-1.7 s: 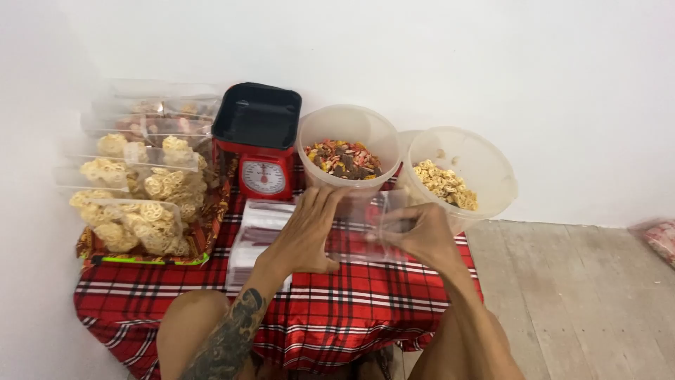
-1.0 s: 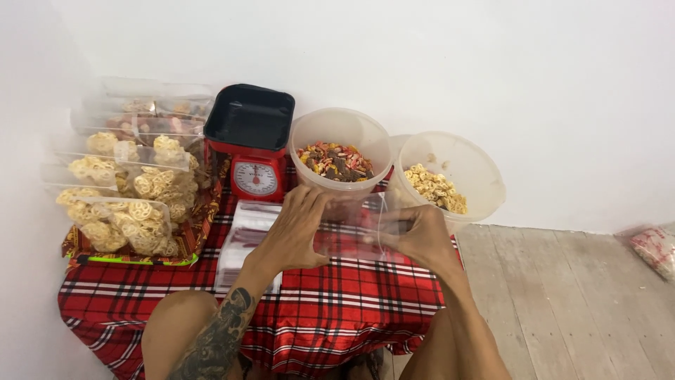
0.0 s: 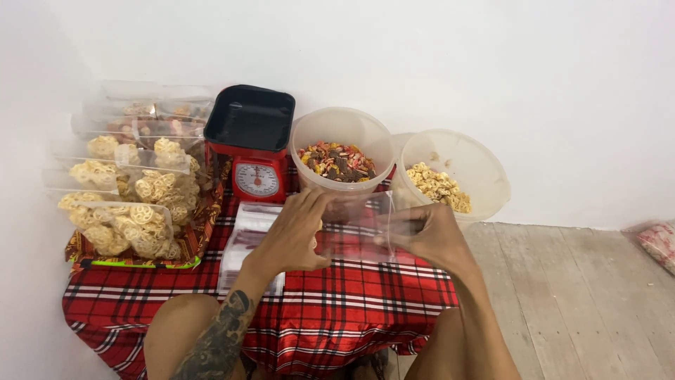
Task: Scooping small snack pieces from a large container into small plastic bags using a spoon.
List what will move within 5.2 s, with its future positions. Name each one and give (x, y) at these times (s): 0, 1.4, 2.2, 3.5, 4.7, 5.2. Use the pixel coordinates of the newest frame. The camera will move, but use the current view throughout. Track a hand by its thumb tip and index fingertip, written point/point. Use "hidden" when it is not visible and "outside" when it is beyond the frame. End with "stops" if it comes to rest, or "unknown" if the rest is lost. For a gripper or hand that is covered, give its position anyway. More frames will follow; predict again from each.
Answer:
clear plastic zip bag: (359, 227) (344, 227) (349, 229) (353, 228) (349, 225) (346, 229)
metal spoon: hidden hidden (444, 195) (452, 179) (375, 205) (356, 222)
left hand: (325, 261)/(338, 198) (349, 260)/(348, 188) (350, 263)/(348, 191) (366, 258)/(354, 193) (367, 249)/(350, 185) (358, 261)/(350, 194)
right hand: (380, 241)/(380, 223) (544, 211)/(526, 183) (446, 197)/(442, 185) (488, 168)/(478, 169) (380, 196)/(376, 205) (365, 228)/(356, 224)

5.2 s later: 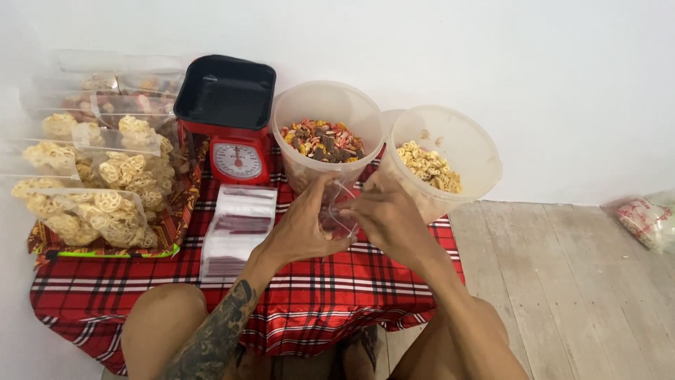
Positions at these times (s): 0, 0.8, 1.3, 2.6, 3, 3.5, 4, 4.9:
clear plastic zip bag: (336, 213) (334, 219) (334, 215) (360, 211) (369, 210) stops
metal spoon: (348, 206) (346, 209) (347, 203) (442, 166) (436, 168) (446, 169) (450, 175) (473, 167)
left hand: (350, 246)/(341, 177) (340, 250)/(340, 182) (340, 251)/(338, 180) (371, 239)/(367, 167) (382, 238)/(378, 170) (382, 236)/(374, 167) stops
right hand: (357, 212)/(347, 209) (347, 216)/(341, 216) (348, 212)/(345, 214) (463, 156)/(458, 154) (463, 156)/(455, 156) (484, 157)/(474, 159) (482, 159)/(471, 161) (518, 159)/(506, 159)

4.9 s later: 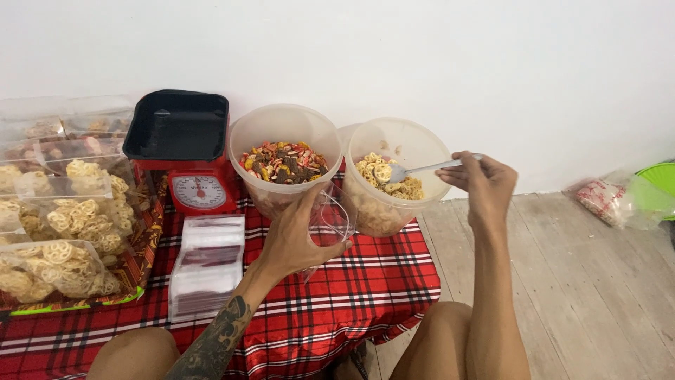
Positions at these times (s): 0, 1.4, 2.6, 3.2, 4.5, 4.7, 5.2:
metal spoon: (426, 168) (332, 202) (409, 165) (403, 175) (396, 168) (403, 168) (420, 164)
right hand: (465, 156)/(455, 157) (334, 209)/(331, 206) (434, 149)/(427, 150) (430, 160)/(422, 162) (424, 153)/(416, 156) (436, 154)/(428, 157) (460, 151)/(450, 153)

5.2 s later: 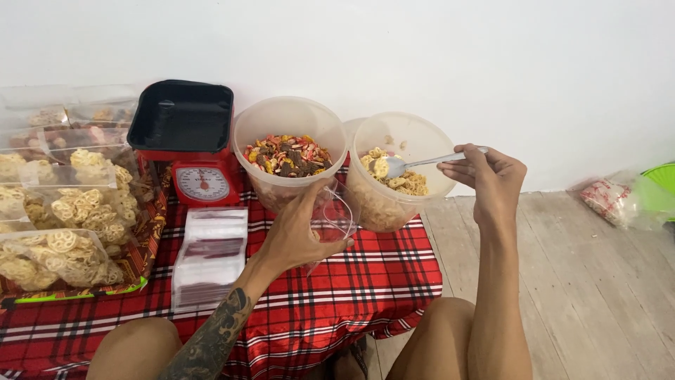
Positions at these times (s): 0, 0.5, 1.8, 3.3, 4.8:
metal spoon: (427, 161) (346, 199) (403, 177) (421, 169) (337, 204)
right hand: (468, 149)/(458, 151) (356, 194)/(348, 191) (428, 161)/(420, 163) (461, 160)/(451, 161) (347, 212)/(339, 211)

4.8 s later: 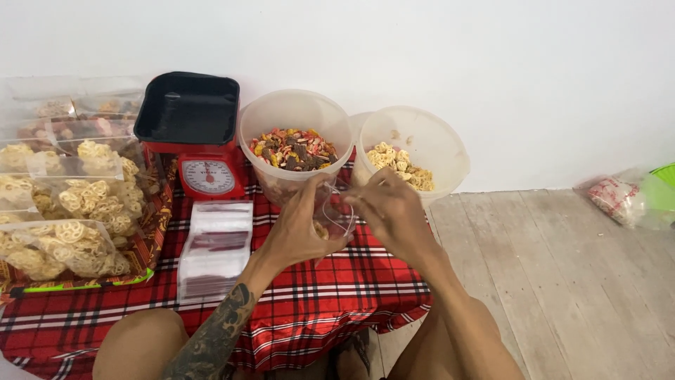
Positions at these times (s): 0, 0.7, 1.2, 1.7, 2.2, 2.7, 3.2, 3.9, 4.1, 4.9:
metal spoon: (343, 197) (423, 149) (396, 165) (402, 168) (414, 168) (407, 173) (352, 192) (427, 148) (418, 164) (424, 174)
right hand: (353, 206)/(344, 205) (471, 140)/(455, 140) (418, 152)/(412, 153) (427, 155)/(420, 155) (453, 154)/(443, 155) (451, 149)/(442, 153) (364, 183)/(356, 180) (468, 139)/(454, 141) (439, 150)/(434, 150) (442, 157)/(432, 163)

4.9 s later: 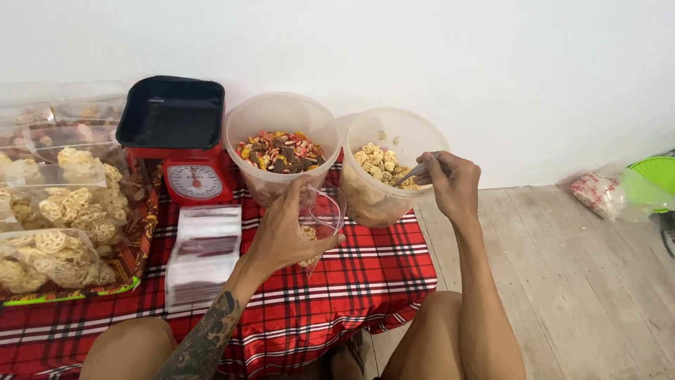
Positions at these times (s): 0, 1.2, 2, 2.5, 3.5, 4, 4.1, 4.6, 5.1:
clear plastic zip bag: (320, 221) (322, 220) (321, 218) (322, 219) (323, 219) (310, 221) (309, 219) (305, 224) (302, 225)
metal spoon: (411, 173) (393, 172) (404, 165) (402, 169) (337, 196) (320, 209) (317, 214) (314, 219) (308, 223)
left hand: (338, 240)/(314, 177) (341, 241)/(316, 179) (337, 240)/(315, 175) (337, 240)/(314, 177) (341, 240)/(315, 176) (323, 252)/(308, 180) (322, 253)/(308, 180) (320, 255)/(306, 184) (313, 259)/(307, 193)
right hand: (428, 156)/(418, 162) (436, 147)/(426, 150) (432, 146)/(426, 149) (432, 154)/(423, 155) (358, 182)/(349, 180) (329, 212)/(319, 214) (322, 219)/(314, 222) (317, 227)/(313, 231) (309, 231)/(306, 238)

